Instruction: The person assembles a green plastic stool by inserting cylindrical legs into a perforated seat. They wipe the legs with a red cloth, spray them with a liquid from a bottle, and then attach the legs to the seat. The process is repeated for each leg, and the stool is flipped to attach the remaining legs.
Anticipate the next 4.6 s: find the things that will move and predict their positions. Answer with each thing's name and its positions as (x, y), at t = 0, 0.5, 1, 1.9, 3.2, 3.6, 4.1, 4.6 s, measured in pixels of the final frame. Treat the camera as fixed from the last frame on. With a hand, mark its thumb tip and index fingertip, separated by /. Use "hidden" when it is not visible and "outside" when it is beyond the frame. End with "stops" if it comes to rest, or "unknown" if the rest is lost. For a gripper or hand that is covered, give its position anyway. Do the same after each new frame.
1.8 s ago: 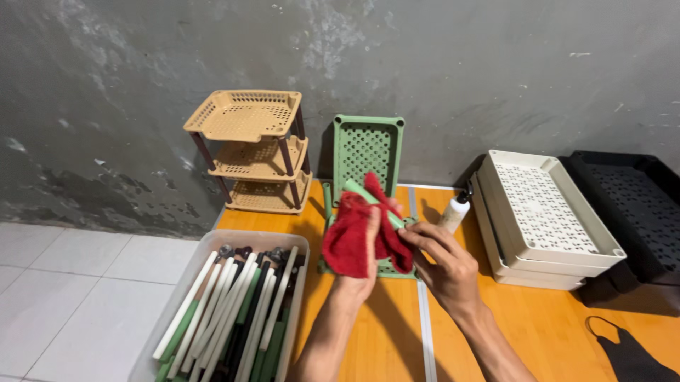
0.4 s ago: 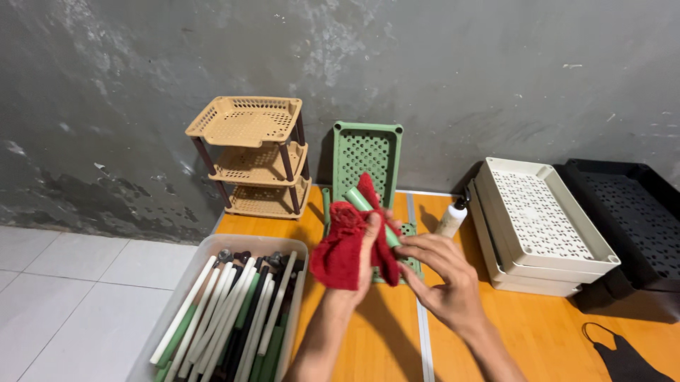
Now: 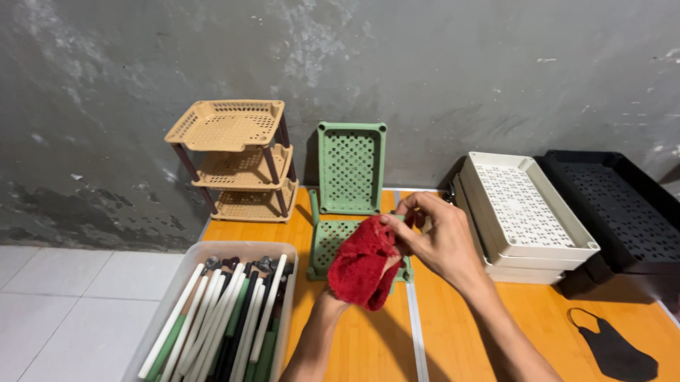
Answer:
red cloth: (362, 265) (343, 261) (345, 259) (366, 250) (422, 254) (415, 260) (427, 256) (427, 256)
green plastic leg: (376, 213) (398, 209) (399, 196) (393, 225) (438, 233) (417, 228) (402, 222) (415, 214)
green perforated seat: (336, 244) (336, 244) (336, 244) (336, 244) (336, 244) (359, 233) (356, 219) (359, 215)
left hand: (400, 250)/(397, 223) (385, 240)/(394, 230) (383, 233)/(386, 215) (371, 237)/(355, 202) (333, 248)/(343, 242) (324, 229)/(320, 220) (333, 229)/(311, 230) (328, 225)/(318, 223)
right hand: (387, 219)/(404, 217) (425, 178)/(425, 159) (413, 192)/(406, 172) (366, 253)/(381, 220) (445, 242)/(438, 233) (408, 232)/(409, 232) (395, 227)/(404, 227) (406, 221)/(412, 222)

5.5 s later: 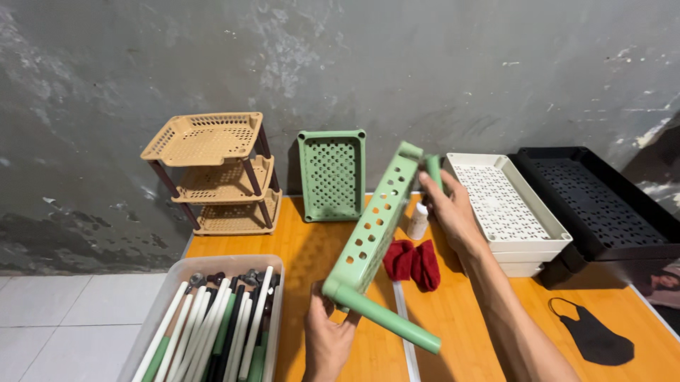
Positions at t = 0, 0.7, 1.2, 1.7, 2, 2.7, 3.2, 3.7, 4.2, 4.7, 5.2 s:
green plastic leg: (433, 175) (416, 156) (388, 184) (394, 208) (388, 204) (377, 203) (381, 198) (390, 197) (379, 197) (389, 202) (321, 167)
green perforated seat: (375, 221) (367, 233) (351, 210) (355, 201) (337, 198) (345, 202) (348, 203) (352, 196) (352, 197) (339, 195) (368, 244)
left hand: (362, 300)/(340, 285) (360, 295)/(361, 292) (343, 226)/(328, 200) (366, 224)/(346, 193) (353, 216)/(335, 191) (364, 216)/(333, 183) (371, 216)/(334, 182) (371, 211)/(340, 174) (367, 211)/(336, 176) (351, 211)/(319, 177) (318, 192)/(312, 176)
right hand: (423, 179)/(419, 175) (390, 158)/(390, 160) (363, 194)/(364, 182) (383, 217)/(380, 187) (383, 217)/(388, 194) (383, 215)/(374, 193) (382, 212)/(376, 189) (389, 210)/(384, 185) (382, 211)/(378, 186) (416, 178)/(392, 165) (402, 221)/(407, 198)

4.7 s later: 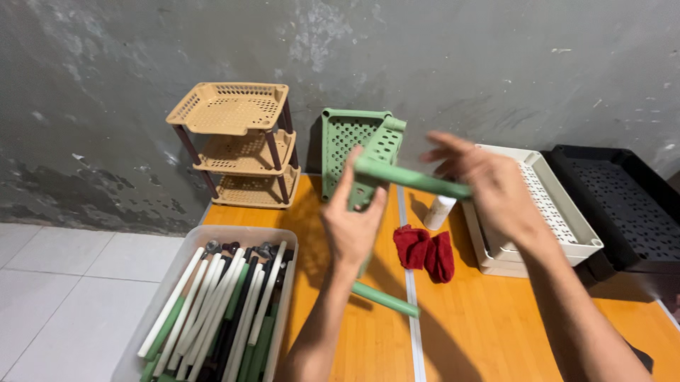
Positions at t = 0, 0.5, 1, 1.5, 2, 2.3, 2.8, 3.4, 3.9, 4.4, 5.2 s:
green plastic leg: (423, 183) (353, 141) (346, 144) (338, 181) (338, 191) (337, 192) (332, 195) stops
green perforated seat: (374, 170) (395, 224) (379, 224) (366, 243) (366, 248) (365, 250) (360, 256) stops
green plastic leg: hidden hidden hidden hidden hidden hidden hidden hidden hidden (231, 289) (356, 225)
left hand: (383, 188)/(354, 149) (349, 166)/(343, 149) (335, 215)/(334, 201) (330, 238)/(334, 227) (333, 246)/(336, 236) (332, 243)/(330, 239) (314, 241)/(313, 234) (217, 281)/(219, 274) (218, 316)/(218, 326) (220, 315)/(221, 319) (323, 239)/(322, 235)
right hand: (459, 158)/(433, 143) (432, 204)/(439, 182) (407, 206)/(415, 201) (387, 223)/(394, 228) (385, 228)/(394, 230) (386, 230)/(396, 232) (400, 231)/(396, 230) (311, 229)/(311, 230) (243, 264)/(244, 260) (241, 261)/(248, 256) (392, 219)/(389, 223)

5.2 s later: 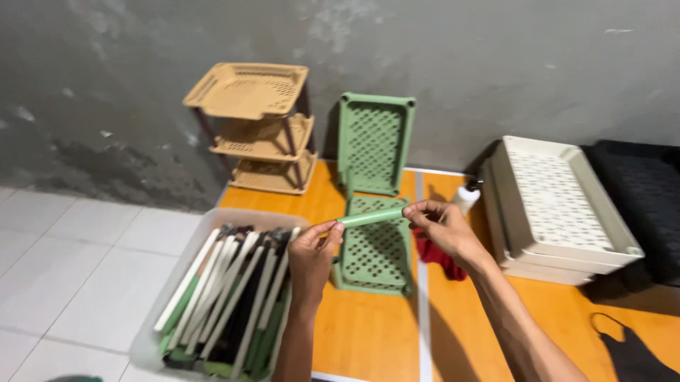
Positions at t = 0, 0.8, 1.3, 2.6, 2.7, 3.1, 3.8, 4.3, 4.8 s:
green plastic leg: (372, 218) (398, 219) (381, 204) (399, 149) (396, 150) (407, 162) (376, 150) (372, 154) (369, 155)
white spray bottle: (463, 201) (463, 201) (458, 208) (436, 245) (461, 240) (451, 257) (473, 186) (458, 199) (458, 201)
left hand: (339, 230)/(338, 226) (361, 223)/(360, 217) (347, 211)/(350, 208) (363, 169)/(363, 163) (357, 171)/(357, 163) (381, 193)/(381, 186) (342, 183)/(347, 180) (337, 185)/(344, 182) (334, 190)/(341, 185)
right hand: (410, 213)/(406, 217) (438, 227)/(433, 226) (457, 196)/(475, 180) (441, 192)/(428, 198) (487, 182)/(469, 191) (454, 212)/(441, 215) (483, 152)/(490, 143) (465, 170)/(475, 165) (466, 170)/(486, 162)

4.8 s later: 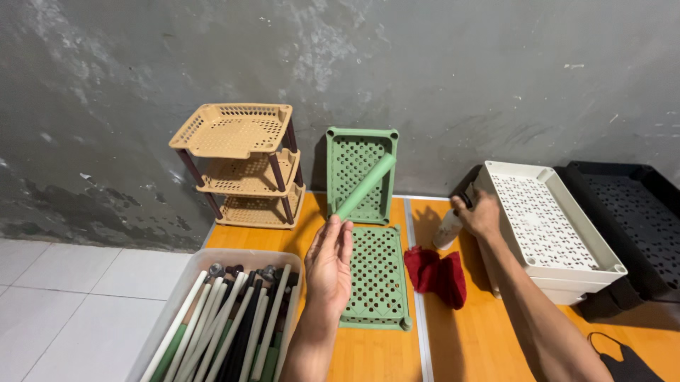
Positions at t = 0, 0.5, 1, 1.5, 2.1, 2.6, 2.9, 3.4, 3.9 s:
red cloth: (436, 275) (436, 275) (436, 275) (434, 263) (438, 258) (446, 221) (393, 239) (471, 204) (446, 205)
green plastic leg: (364, 187) (412, 192) (429, 197) (408, 196) (400, 200) (403, 194) (419, 202) (403, 210) (407, 221)
left hand: (331, 223)/(338, 218) (381, 233)/(393, 230) (402, 238)/(412, 236) (381, 235)/(393, 233) (373, 230)/(379, 229) (374, 228)/(383, 221) (384, 246)/(386, 227) (380, 245)/(380, 228) (385, 248)/(381, 233)
right hand: (456, 194)/(474, 186) (410, 234)/(403, 214) (427, 233)/(421, 221) (435, 256)/(447, 248) (442, 261)/(449, 252) (444, 232)/(454, 202) (401, 257)/(389, 225) (473, 214)/(471, 182) (456, 216)/(445, 186)

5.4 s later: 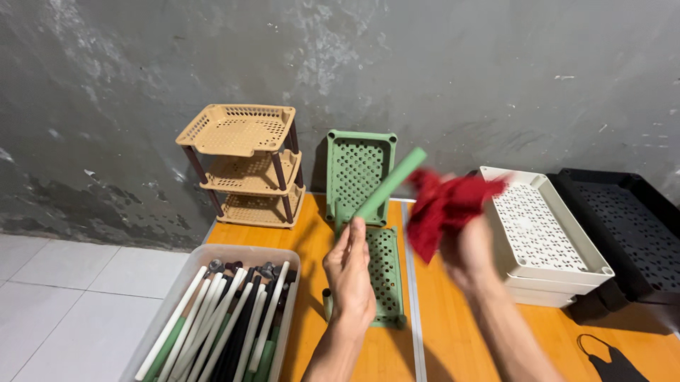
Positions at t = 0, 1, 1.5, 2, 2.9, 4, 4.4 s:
red cloth: (444, 207) (458, 210) (398, 243) (450, 211) (424, 231) (429, 229) (413, 234)
green plastic leg: (388, 186) (408, 213) (416, 206) (396, 217) (401, 218) (398, 231) (388, 212)
left hand: (357, 226)/(366, 217) (379, 240)/(379, 231) (378, 233)/(387, 230) (350, 235)/(363, 242) (364, 237)/(371, 236) (377, 259)/(380, 254) (357, 248)/(363, 242)
right hand: (460, 187)/(440, 179) (463, 192)/(454, 174) (394, 229)/(390, 205) (451, 193)/(447, 172) (418, 213)/(429, 179) (428, 205)/(426, 192) (403, 231)/(436, 194)

